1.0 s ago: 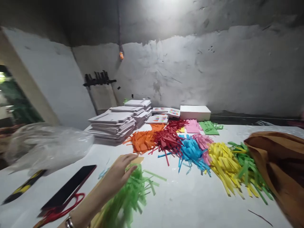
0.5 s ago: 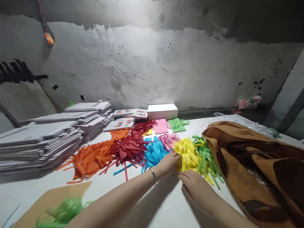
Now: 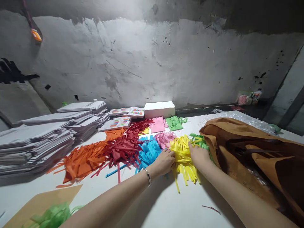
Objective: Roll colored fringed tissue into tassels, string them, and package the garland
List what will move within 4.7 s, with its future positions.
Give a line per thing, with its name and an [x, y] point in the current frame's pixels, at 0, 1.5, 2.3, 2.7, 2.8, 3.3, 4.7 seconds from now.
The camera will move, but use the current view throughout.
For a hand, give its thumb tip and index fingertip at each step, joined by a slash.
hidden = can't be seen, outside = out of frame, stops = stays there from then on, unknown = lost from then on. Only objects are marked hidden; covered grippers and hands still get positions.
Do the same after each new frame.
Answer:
stack of yellow fringed tissue: [184, 156] [179, 132] [183, 113] [182, 151] [181, 151] stops
left hand: [175, 163]/[174, 166] [175, 115]/[176, 119] [178, 128]/[182, 128] [175, 172]/[179, 176] [173, 169]/[177, 173] [176, 168]/[181, 170] [178, 166]/[180, 169]
right hand: [189, 154]/[190, 147] [187, 118]/[190, 114] [195, 125]/[189, 125] [188, 168]/[189, 167] [184, 172]/[186, 169] [184, 166]/[187, 166] [186, 164]/[185, 170]

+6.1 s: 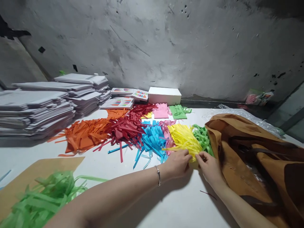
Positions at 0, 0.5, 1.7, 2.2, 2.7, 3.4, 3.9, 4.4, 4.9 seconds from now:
stack of yellow fringed tissue: [184, 139] [184, 137] [190, 125] [188, 128] [191, 135] stops
yellow fringed tissue sheet: hidden hidden [206, 157] [207, 199] outside outside outside outside outside
left hand: [188, 165]/[189, 162] [188, 158]/[186, 160] [183, 122]/[181, 120] [190, 139]/[188, 136] outside outside outside outside outside
right hand: [195, 154]/[196, 160] [196, 162]/[185, 157] [218, 177]/[213, 180] unknown

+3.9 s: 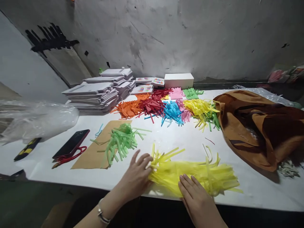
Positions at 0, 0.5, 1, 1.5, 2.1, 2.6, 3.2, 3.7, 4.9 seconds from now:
yellow fringed tissue sheet: [188, 177] [180, 171] [184, 174] [179, 168] [179, 166] [180, 166] [179, 165] [176, 164] [178, 161]
left hand: [152, 177]/[152, 173] [175, 190]/[182, 177] [164, 176]/[177, 162] [123, 148]/[133, 140] [173, 183]/[177, 181] [172, 177]/[178, 177] [168, 163]/[168, 169] [165, 158]/[167, 159] [166, 156]/[165, 162]
right hand: [182, 193]/[177, 184] [186, 185]/[178, 177] [196, 191]/[185, 187] [195, 185]/[183, 178] [190, 178]/[183, 174] [186, 179]/[184, 172] [189, 161]/[190, 169] [187, 169]/[181, 170] [190, 155]/[190, 160]

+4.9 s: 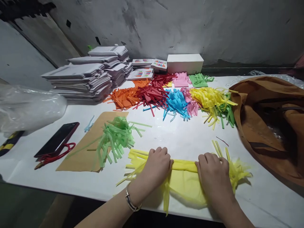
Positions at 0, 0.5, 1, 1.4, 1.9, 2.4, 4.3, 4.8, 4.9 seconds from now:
yellow fringed tissue sheet: [183, 165] [174, 165] [183, 166] [181, 170] [180, 167] [179, 169] [302, 222] [282, 189] [275, 179]
left hand: [169, 159]/[168, 165] [142, 160]/[150, 162] [176, 173]/[178, 178] [171, 171]/[172, 176] [169, 164]/[172, 169] [173, 170]/[174, 174] unknown
right hand: [199, 160]/[198, 165] [193, 171]/[186, 172] [189, 172]/[186, 178] [195, 174]/[192, 180] [191, 171]/[186, 175] [189, 172]/[187, 181] outside/[290, 213] [296, 181]/[294, 172] [285, 157]/[279, 153]

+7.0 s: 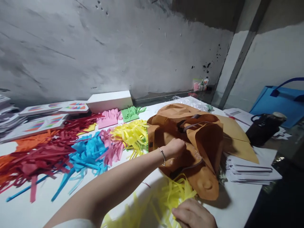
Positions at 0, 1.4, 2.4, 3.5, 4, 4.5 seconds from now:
yellow fringed tissue sheet: [133, 215] [133, 215] [133, 215] [133, 215] [133, 215] outside

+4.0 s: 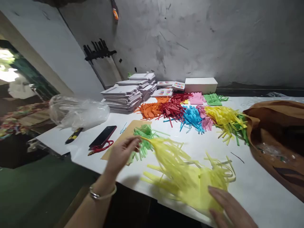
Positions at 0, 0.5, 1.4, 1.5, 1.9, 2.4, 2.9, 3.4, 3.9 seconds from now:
yellow fringed tissue sheet: [169, 158] [144, 147] stops
yellow fringed tissue sheet: [197, 188] [200, 186] [209, 191] [209, 191] [208, 187] [207, 192] [203, 188] [203, 193] [206, 193]
left hand: [138, 142]/[139, 141] [203, 219]/[209, 208] [195, 186]/[198, 192] [195, 181]/[198, 185] [195, 175]/[198, 179] [193, 192]/[198, 198] [190, 177]/[190, 183] [195, 189]/[197, 196] [192, 185]/[194, 189]
right hand: [212, 209]/[205, 192] [217, 211]/[213, 196] [224, 196]/[226, 208] [223, 190]/[226, 203] [218, 199]/[211, 192] [223, 202]/[216, 205] [216, 189]/[213, 187] [211, 195]/[209, 204] [220, 190]/[217, 194]

